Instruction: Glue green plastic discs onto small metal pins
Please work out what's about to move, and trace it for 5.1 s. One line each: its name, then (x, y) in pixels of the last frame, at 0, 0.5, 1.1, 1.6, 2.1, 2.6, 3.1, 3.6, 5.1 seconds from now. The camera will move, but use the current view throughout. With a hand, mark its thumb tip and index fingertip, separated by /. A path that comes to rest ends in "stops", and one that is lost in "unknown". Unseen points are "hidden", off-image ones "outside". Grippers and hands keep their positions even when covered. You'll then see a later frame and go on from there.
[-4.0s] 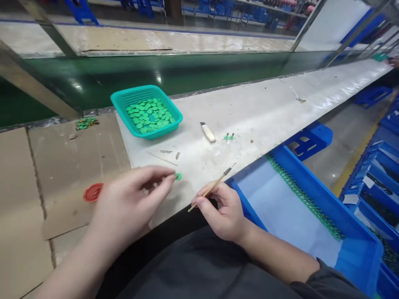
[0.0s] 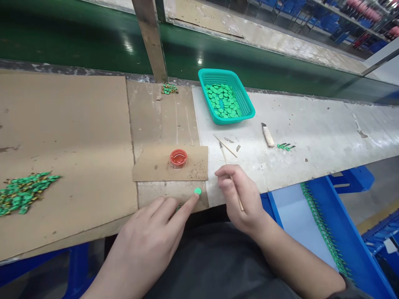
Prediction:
thin wooden-handled glue brush: (232, 177) (217, 163) (195, 140) (213, 142) (220, 148) (232, 151) (228, 195) (210, 225) (216, 214)
left hand: (177, 215)/(196, 198) (170, 212)/(187, 199) (169, 210)/(186, 198) (171, 211)/(187, 197) (172, 213)/(188, 196) (169, 209)/(187, 197) (172, 212)/(188, 197) (176, 212)/(186, 200) (175, 214)/(187, 199)
right hand: (220, 179)/(212, 175) (211, 167)/(197, 155) (173, 143)/(178, 158) (194, 142)/(194, 156) (198, 154)/(201, 163) (215, 156)/(219, 157) (205, 190)/(202, 188) (188, 212)/(191, 217) (193, 204)/(194, 209)

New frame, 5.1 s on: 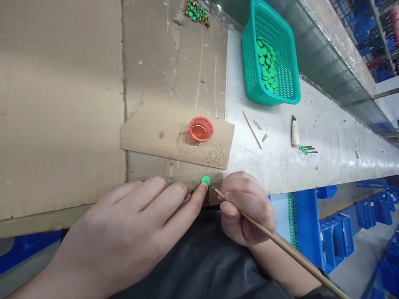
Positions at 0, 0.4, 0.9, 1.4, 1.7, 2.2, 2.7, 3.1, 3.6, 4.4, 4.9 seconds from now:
thin wooden-handled glue brush: (265, 232) (265, 229) (316, 172) (267, 92) (293, 93) (291, 135) (295, 242) (267, 234) (264, 233) (285, 221) (228, 195)
left hand: (181, 205)/(198, 187) (179, 205)/(197, 188) (180, 204)/(199, 187) (175, 204)/(199, 189) (177, 204)/(199, 188) (175, 207)/(202, 186) (182, 212)/(202, 185) (184, 215)/(199, 188) (180, 210)/(203, 191) (179, 208)/(200, 190) (175, 203)/(202, 198)
right hand: (224, 207)/(218, 210) (222, 201)/(216, 206) (261, 159)/(257, 165) (214, 106)/(216, 127) (232, 103)/(229, 124) (253, 136)/(248, 147) (243, 206)/(236, 210) (227, 206)/(222, 212) (223, 205)/(218, 211) (244, 206)/(234, 200) (217, 185)/(212, 196)

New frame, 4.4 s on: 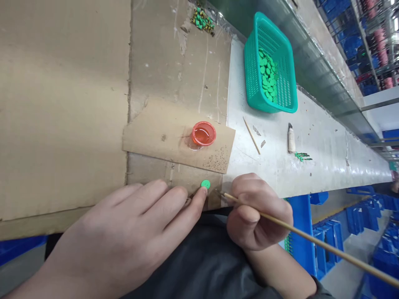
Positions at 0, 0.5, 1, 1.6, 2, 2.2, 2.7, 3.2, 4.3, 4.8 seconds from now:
thin wooden-handled glue brush: (287, 226) (228, 200) (250, 196) (288, 173) (277, 172) (278, 170) (270, 175) (256, 150) (250, 166) (248, 165)
green plastic disc: (206, 184) (204, 184) (203, 183) (203, 183) (203, 183) (203, 183) (207, 184) (211, 184) (214, 188) (214, 187)
small green-gold pin: (188, 199) (188, 199) (195, 192) (204, 183) (204, 184) (205, 185) (210, 188) (206, 183) (211, 186) (211, 186)
left hand: (178, 211)/(200, 193) (176, 207)/(202, 202) (168, 194)/(179, 196) (204, 186)/(209, 187) (203, 188)/(215, 186) (200, 191)/(216, 186) (204, 196)/(223, 191) (211, 193)/(212, 184) (212, 192)/(224, 188) (211, 191)/(221, 186)
right hand: (246, 211)/(236, 205) (217, 189)/(214, 201) (246, 192)/(247, 180) (268, 183)/(280, 176) (260, 187)/(256, 184) (261, 187)/(258, 183) (261, 190)/(256, 187) (245, 185)/(232, 188) (250, 191)/(233, 188) (239, 195)/(225, 194)

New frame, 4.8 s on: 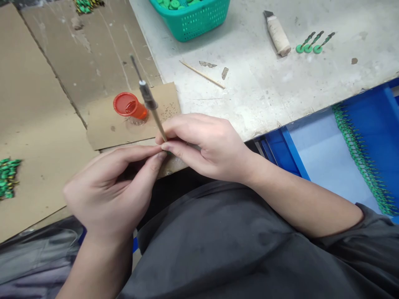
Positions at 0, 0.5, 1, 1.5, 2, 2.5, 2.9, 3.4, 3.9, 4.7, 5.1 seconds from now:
thin wooden-handled glue brush: (153, 110) (141, 130) (168, 92) (204, 81) (197, 100) (196, 101) (193, 98) (132, 109) (123, 122) (147, 128) (136, 140)
green plastic disc: (168, 149) (168, 149) (168, 149) (156, 164) (143, 187) (146, 183) (158, 159) (162, 156) stops
small green-gold pin: (165, 149) (165, 149) (164, 149) (138, 158) (112, 176) (112, 171) (148, 155) hidden hidden (157, 158) (155, 159)
left hand: (162, 153)/(160, 145) (160, 153)/(159, 147) (159, 152)/(158, 144) (139, 153)/(128, 153) (114, 164)/(108, 165) (113, 149)/(110, 161) (142, 159)/(150, 161) (152, 162)/(156, 159) (152, 162)/(159, 162) (152, 163)/(156, 159) (152, 164)/(155, 162)
right hand: (163, 144)/(153, 150) (161, 146)/(152, 156) (167, 131)/(165, 142) (172, 123)/(174, 126) (170, 131)/(174, 137) (171, 130)/(172, 135) (169, 131)/(170, 138) (148, 147)/(143, 153) (149, 151)/(142, 165) (153, 152)/(145, 164) (154, 157)/(142, 175)

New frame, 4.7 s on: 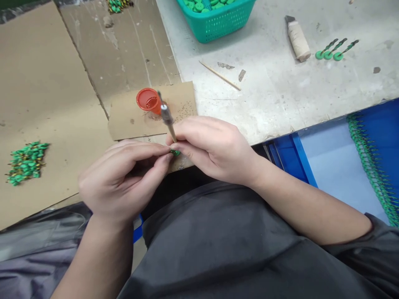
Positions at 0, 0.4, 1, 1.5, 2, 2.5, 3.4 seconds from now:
thin wooden-handled glue brush: (168, 122) (158, 133) (153, 128) (236, 96) (263, 109) (298, 114) (330, 129)
green plastic disc: (177, 153) (176, 153) (174, 154) (172, 154) (189, 154) (234, 130) (313, 45)
small green-gold pin: (173, 152) (170, 152) (167, 153) (163, 153) (176, 145) (227, 117) hidden
left hand: (166, 156)/(172, 152) (166, 157)/(170, 156) (167, 157)/(171, 152) (158, 154)/(154, 152) (167, 141)/(158, 141) (222, 103)/(207, 112) (337, 26)/(315, 27)
right hand: (173, 146)/(163, 156) (173, 150)/(160, 166) (171, 147)/(159, 155) (205, 128)/(201, 136) (238, 127)/(233, 136) (275, 127)/(271, 136) (320, 135)/(312, 144)

